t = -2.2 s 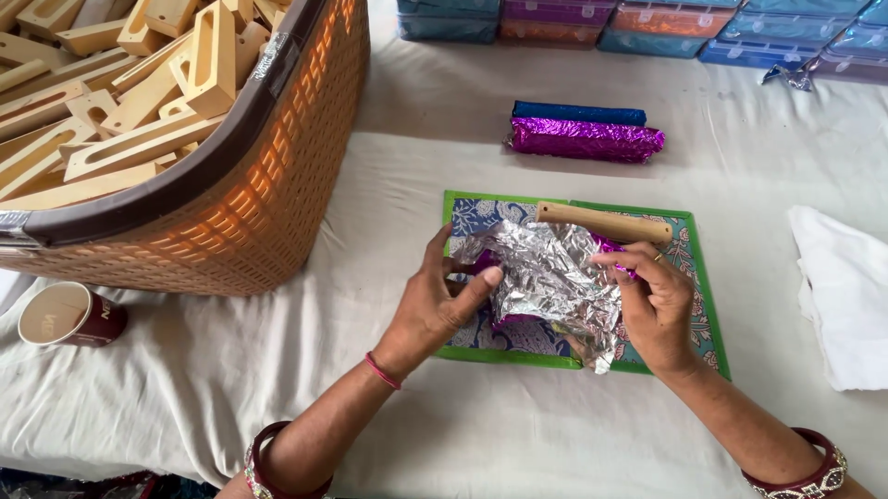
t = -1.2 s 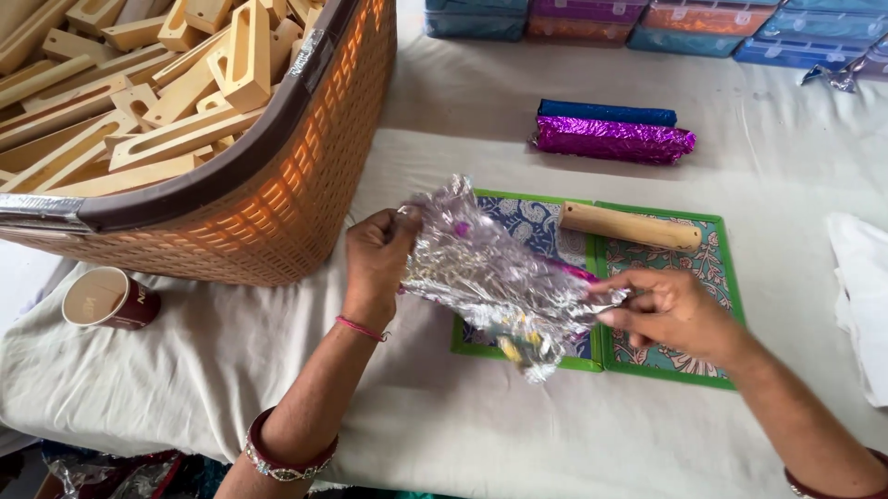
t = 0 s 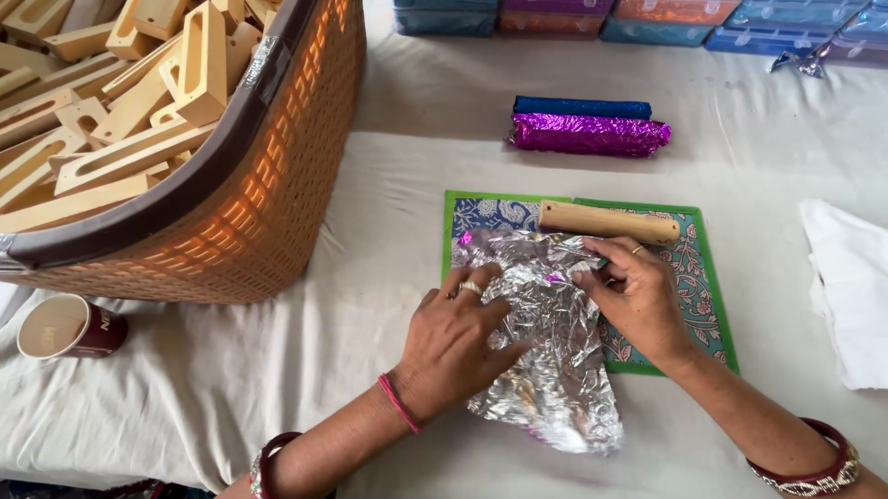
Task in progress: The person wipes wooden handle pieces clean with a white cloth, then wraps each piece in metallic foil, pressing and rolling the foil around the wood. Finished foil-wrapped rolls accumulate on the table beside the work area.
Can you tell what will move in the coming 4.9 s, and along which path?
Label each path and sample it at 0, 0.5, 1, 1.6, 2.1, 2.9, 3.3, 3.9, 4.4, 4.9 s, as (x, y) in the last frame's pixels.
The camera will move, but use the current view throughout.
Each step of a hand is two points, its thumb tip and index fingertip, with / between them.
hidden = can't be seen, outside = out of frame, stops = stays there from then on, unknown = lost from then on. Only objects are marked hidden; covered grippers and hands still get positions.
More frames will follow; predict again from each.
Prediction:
silver and magenta foil sheet: (548, 340) (547, 337) (557, 341) (509, 331) (512, 331) (537, 333) (539, 318) (522, 331) (536, 332) (543, 341)
left hand: (516, 336)/(495, 296) (507, 335)/(502, 288) (577, 355)/(556, 268) (483, 315)/(447, 224) (469, 327)/(441, 277) (538, 304)/(531, 251) (550, 323)/(509, 239) (466, 259)/(462, 212) (525, 322)/(522, 260) (532, 328)/(503, 247)
right hand: (578, 277)/(582, 242) (599, 284)/(604, 246) (617, 277)/(624, 243) (522, 368)/(539, 265) (521, 372)/(537, 267) (527, 376)/(545, 267) (579, 384)/(602, 266) (570, 435)/(569, 405) (562, 406)/(565, 387) (567, 275)/(586, 242)

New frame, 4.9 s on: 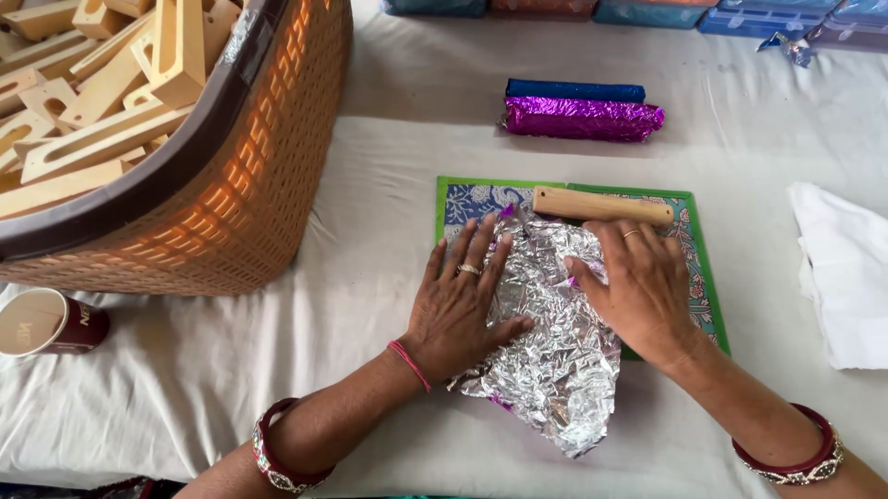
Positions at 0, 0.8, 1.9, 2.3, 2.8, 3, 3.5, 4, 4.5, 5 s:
silver and magenta foil sheet: (544, 330) (541, 331) (522, 303) (543, 283) (539, 278) (537, 279) (552, 264) (534, 270) (550, 279) (557, 286)
left hand: (533, 316)/(505, 234) (480, 250)/(479, 259) (458, 222)/(456, 240) (476, 226)/(471, 241) (465, 226)/(459, 265) (463, 225)/(459, 268) (497, 261)/(488, 284) (530, 334)/(551, 299) (547, 351)/(548, 280) (541, 334)/(552, 279)
right hand: (569, 264)/(589, 230) (601, 241)/(606, 242) (593, 256)/(585, 256) (585, 262)/(578, 253) (604, 246)/(597, 269) (604, 249)/(592, 269) (625, 234)/(617, 262) (595, 249)/(609, 276) (588, 334)/(598, 318) (554, 424)/(545, 408)

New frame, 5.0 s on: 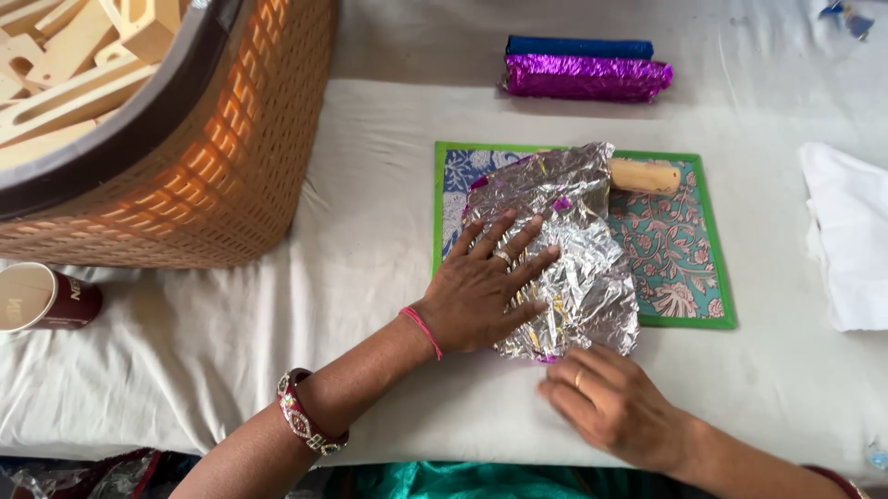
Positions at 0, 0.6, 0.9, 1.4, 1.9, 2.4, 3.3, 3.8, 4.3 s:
silver and magenta foil sheet: (562, 252) (558, 265) (560, 268) (562, 269) (575, 251) (585, 256) (568, 266) (566, 262) (570, 259)
smooth wooden handle piece with two holes: (638, 175) (638, 175) (638, 175) (615, 150) (688, 137) (573, 166) (576, 161) (601, 159) (595, 160)
slotted wooden handle piece: hidden hidden hidden (600, 176) (662, 161) (569, 189) (560, 189) (577, 192) (575, 190)
left hand: (545, 300)/(556, 244) (562, 276)/(561, 221) (576, 269)/(570, 211) (578, 279)/(574, 216) (588, 273)/(588, 213) (595, 272)/(597, 203) (504, 154)/(511, 130) (523, 184)/(523, 157) (522, 183)/(521, 157)
right hand: (558, 389)/(549, 374) (570, 344)/(571, 272) (621, 273)/(620, 246) (623, 195)/(616, 151) (687, 189)/(689, 143) (594, 204)/(588, 157) (588, 203)/(578, 159) (636, 178)/(625, 149) (654, 166)/(640, 163)

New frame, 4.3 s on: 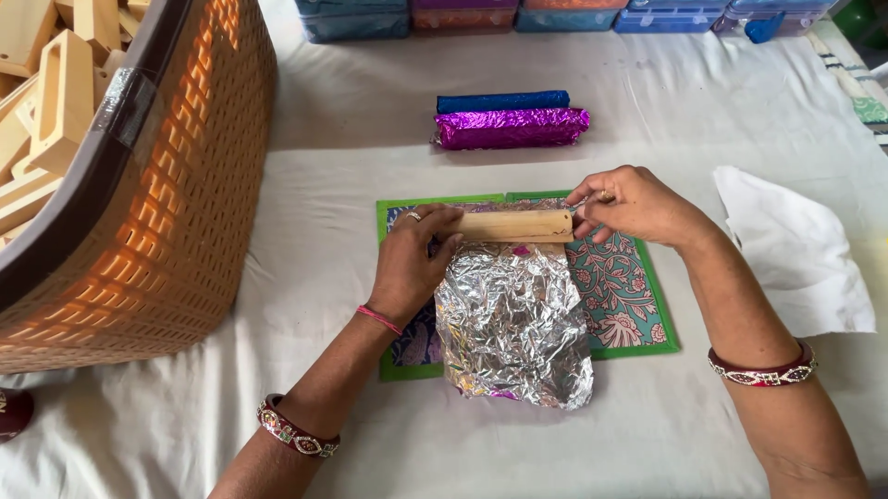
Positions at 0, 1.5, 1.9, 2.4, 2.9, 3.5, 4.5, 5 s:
silver and magenta foil sheet: (513, 308) (453, 315) stops
smooth wooden handle piece with two holes: (511, 226) (484, 235) (486, 234) (478, 228) hidden hidden hidden hidden
slotted wooden handle piece: (511, 240) (505, 244) (506, 244) (506, 235) (505, 227) (485, 236) (494, 238) (500, 220)
pale greyish wooden handle piece: hidden hidden hidden hidden hidden hidden (28, 100) outside
left hand: (460, 238)/(457, 213) (446, 253)/(446, 187) (447, 253)/(448, 189) (448, 239)/(456, 183) (448, 245)/(456, 187) (460, 251)/(462, 227) (466, 251)/(477, 208) (462, 241)/(462, 197)
right hand: (581, 210)/(569, 207) (552, 258)/(542, 219) (552, 258)/(542, 217) (548, 241)/(544, 210) unknown

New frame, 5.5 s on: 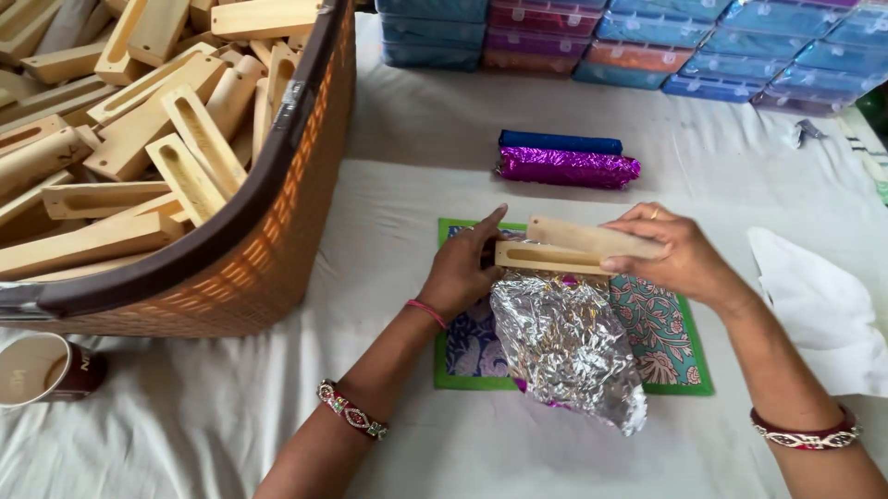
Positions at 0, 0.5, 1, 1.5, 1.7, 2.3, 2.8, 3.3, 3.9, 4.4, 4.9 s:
pale greyish wooden handle piece: (594, 240) (570, 258) (563, 258) (572, 259) (572, 257) (573, 257) (571, 255) (562, 255) (559, 264) (565, 256) (565, 257)
left hand: (502, 273)/(505, 204) (512, 272)/(521, 204) (515, 275)/(523, 210) (518, 272)/(527, 232) (520, 272)/(529, 233) (522, 270)/(529, 233) (519, 269)/(525, 232) (511, 282)/(514, 201) (497, 278)/(505, 205) (485, 250)/(498, 213) (495, 259)/(486, 256)
right hand: (606, 272)/(603, 229) (582, 293)/(577, 245) (575, 291)/(569, 244) (652, 252)/(641, 226) (629, 287)/(620, 242) (637, 261)/(633, 240) (620, 284)/(610, 244) (586, 281)/(577, 240) (577, 294)/(573, 253) (580, 286)/(581, 248) (578, 285)/(581, 249)

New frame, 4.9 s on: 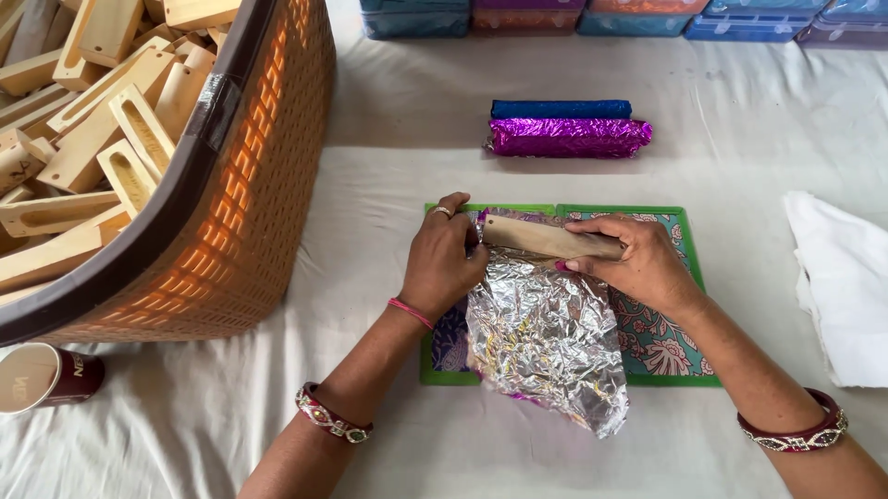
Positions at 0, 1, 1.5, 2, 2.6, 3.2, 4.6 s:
silver and magenta foil sheet: (547, 327) (542, 329) (547, 326) (539, 329) (556, 325) (555, 319) (548, 307)
pale greyish wooden handle piece: (552, 238) (545, 241) (552, 246) (553, 244) (546, 249) (543, 256) hidden
left hand: (478, 248)/(469, 245) (501, 243)/(502, 209) (501, 249)/(504, 219) (500, 247)/(504, 218) (505, 257)/(497, 201) (501, 258)/(501, 236) (498, 267)/(491, 231)
right hand: (568, 267)/(568, 228) (561, 271)/(562, 227) (624, 208)/(614, 198) (596, 225)/(592, 216) (593, 266)/(594, 245) (589, 270)/(591, 247) (585, 270)/(590, 235)

